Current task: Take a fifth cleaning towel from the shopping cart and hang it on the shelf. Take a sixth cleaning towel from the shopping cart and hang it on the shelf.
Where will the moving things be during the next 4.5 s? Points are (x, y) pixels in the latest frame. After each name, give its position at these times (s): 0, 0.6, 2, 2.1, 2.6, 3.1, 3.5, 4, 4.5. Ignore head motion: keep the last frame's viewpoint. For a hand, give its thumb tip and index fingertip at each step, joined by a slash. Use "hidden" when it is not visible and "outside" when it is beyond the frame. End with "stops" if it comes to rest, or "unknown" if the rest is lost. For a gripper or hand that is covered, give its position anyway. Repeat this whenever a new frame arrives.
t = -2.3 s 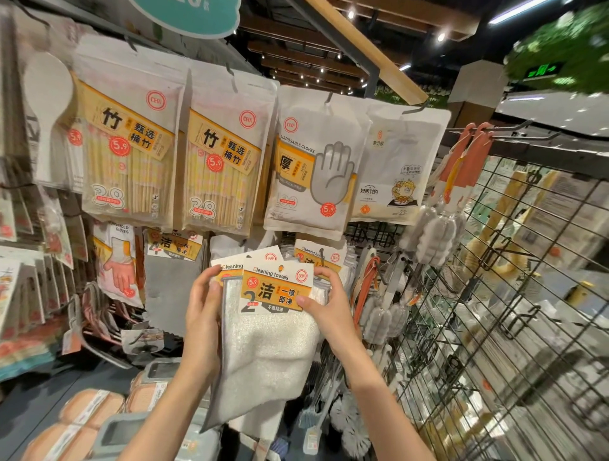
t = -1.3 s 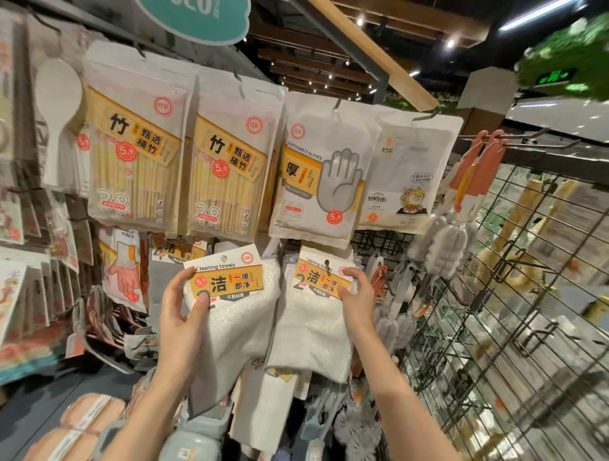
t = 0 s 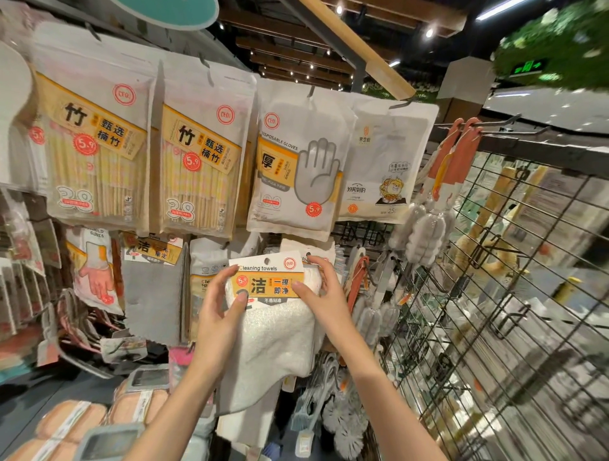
white cleaning towel pack: (269, 331) (296, 319) (307, 297) (307, 297) (320, 308) hidden hidden hidden hidden
left hand: (248, 294)/(243, 267) (282, 285)/(286, 264) (298, 289)/(291, 250) (294, 290)/(289, 253) (195, 368)/(181, 326) unknown
right hand: (292, 284)/(303, 259) (325, 286)/(325, 263) (322, 281)/(329, 250) (325, 279)/(335, 251) (222, 351)/(228, 303) outside unknown

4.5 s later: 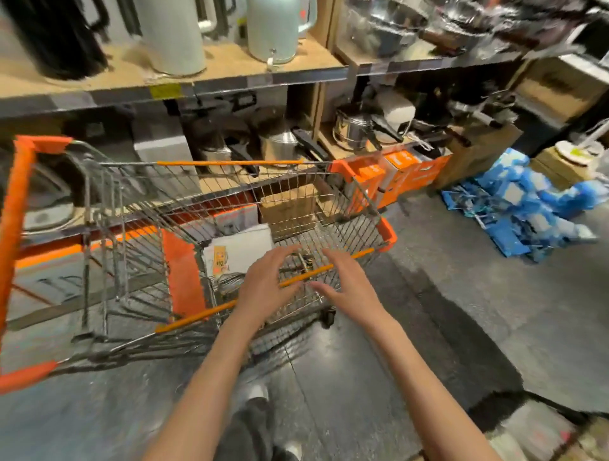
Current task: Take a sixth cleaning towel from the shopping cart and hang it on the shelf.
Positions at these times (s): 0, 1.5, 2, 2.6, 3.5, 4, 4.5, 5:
white cleaning towel pack: (238, 257) (241, 256) (245, 262) (249, 269) (249, 268) (250, 262) (229, 193) (195, 46)
left hand: (307, 279)/(301, 245) (227, 259)/(206, 259) (231, 273)/(207, 271) (239, 283)/(213, 281) (238, 280)/(212, 279) (245, 271)/(212, 270) (226, 188)/(187, 173) (186, 55)/outside
right hand: (309, 281)/(321, 247) (218, 250)/(213, 234) (224, 264)/(214, 247) (228, 267)/(220, 257) (229, 266)/(218, 252) (233, 257)/(225, 247) (225, 191)/(223, 175) (198, 30)/(199, 1)

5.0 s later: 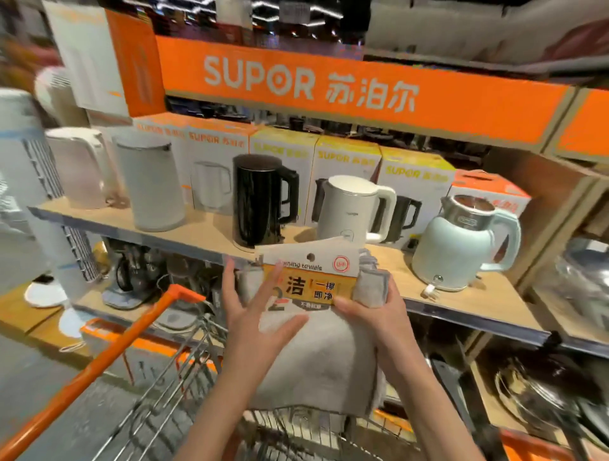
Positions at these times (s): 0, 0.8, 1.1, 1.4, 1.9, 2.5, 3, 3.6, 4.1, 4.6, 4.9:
white cleaning towel pack: (309, 337) (190, 429) outside hidden hidden hidden hidden hidden hidden hidden hidden
left hand: (307, 319)/(288, 264) (80, 387)/(119, 329) outside unknown
right hand: (329, 308)/(351, 271) (192, 369)/(297, 342) unknown

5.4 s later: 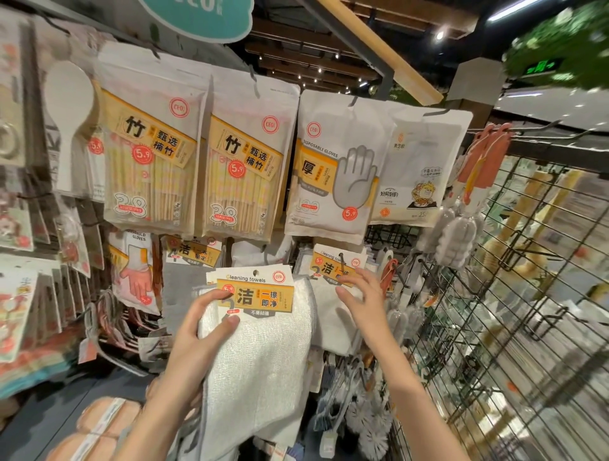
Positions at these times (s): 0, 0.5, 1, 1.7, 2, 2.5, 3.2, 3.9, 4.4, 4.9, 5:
white cleaning towel pack: (335, 300) (317, 314) (317, 314) (317, 314) (317, 314) (317, 314) hidden hidden hidden hidden hidden
white cleaning towel pack: (255, 356) (246, 388) (251, 414) (264, 420) (284, 405) (324, 361) (337, 309) (337, 305) (333, 296) stops
white cleaning towel pack: hidden hidden hidden hidden (219, 398) (240, 387) (249, 373) (255, 365) (262, 375) (261, 386) (263, 383)
left hand: (241, 316)/(236, 292) (247, 335)/(236, 301) (251, 355)/(216, 298) (248, 345)/(229, 313) (243, 340)/(233, 312) (235, 333)/(227, 315) (224, 321)/(216, 301) (232, 323)/(221, 294) (244, 333)/(228, 298) (244, 336)/(218, 301) (241, 337)/(218, 302)
right hand: (335, 287)/(333, 277) (285, 316)/(300, 286) (296, 338)/(311, 308) (311, 330)/(329, 306) (327, 321)/(346, 296) (353, 308)/(372, 283) (355, 280)/(369, 258) (344, 283)/(349, 265) (302, 298)/(306, 277) (297, 321)/(310, 293) (295, 324)/(309, 296)

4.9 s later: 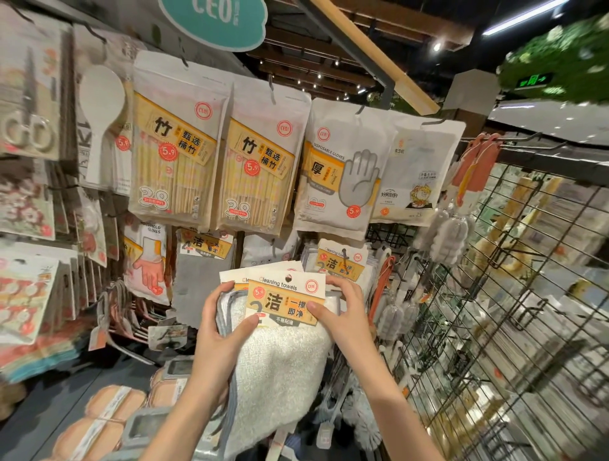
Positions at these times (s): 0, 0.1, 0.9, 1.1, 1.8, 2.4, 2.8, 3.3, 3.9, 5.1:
white cleaning towel pack: (278, 356) (279, 354) (322, 326) (334, 316) (349, 291) (346, 285) (350, 286) (361, 268) stops
white cleaning towel pack: hidden hidden (252, 336) (259, 332) (268, 318) (274, 319) (277, 324) (279, 348) (280, 359) (334, 323)
left hand: (261, 315)/(239, 283) (258, 316)/(238, 285) (253, 304)/(237, 280) (253, 302)/(238, 278) (245, 287)/(229, 265) (248, 293)/(240, 268) (255, 299)/(243, 268) (263, 311)/(246, 276) (265, 320)/(247, 287) (257, 298)/(252, 274)
right hand: (307, 304)/(319, 279) (305, 307)/(318, 282) (347, 292)/(365, 268) (355, 286)/(368, 261) (362, 277)/(373, 258) (351, 275)/(351, 259) (344, 281)/(353, 260) (332, 284)/(327, 274) (309, 307)/(320, 282) (362, 295)/(377, 266)

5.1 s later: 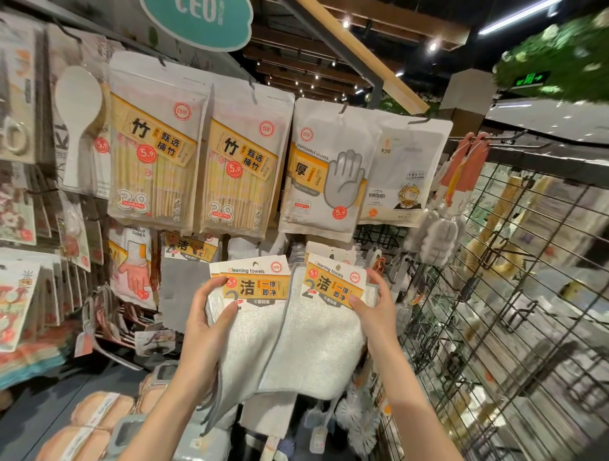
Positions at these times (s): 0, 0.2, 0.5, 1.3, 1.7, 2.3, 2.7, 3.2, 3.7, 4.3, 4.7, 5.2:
white cleaning towel pack: (319, 328) (322, 324) (329, 309) (328, 301) (330, 297) (332, 278) (332, 278) hidden hidden hidden hidden hidden
white cleaning towel pack: (243, 337) (246, 333) (254, 324) (260, 332) (263, 342) (272, 356) (277, 353) (311, 321) (323, 319) (325, 304) (330, 298) (336, 273)
white cleaning towel pack: hidden hidden hidden hidden hidden hidden (236, 334) (244, 335) (253, 330) (254, 330) (266, 331) (315, 354)
left hand: (236, 304)/(231, 279) (233, 299)/(227, 276) (233, 295)/(226, 271) (237, 300)/(224, 270) (242, 306)/(219, 272) (254, 314)/(235, 283) (258, 313)/(240, 282) (242, 308)/(237, 279) (239, 307)/(232, 278) (238, 305)/(229, 276) (250, 307)/(243, 277) (299, 318)/(294, 289)
right hand: (348, 298)/(364, 269) (351, 289)/(364, 261) (345, 285)/(357, 257) (339, 285)/(342, 264) (333, 289)/(341, 268) (302, 301)/(311, 289) (307, 306)/(324, 283) (342, 283)/(358, 260) (344, 283)/(355, 261) (342, 276)/(350, 259) (341, 274)/(357, 256) (331, 313)/(339, 281)

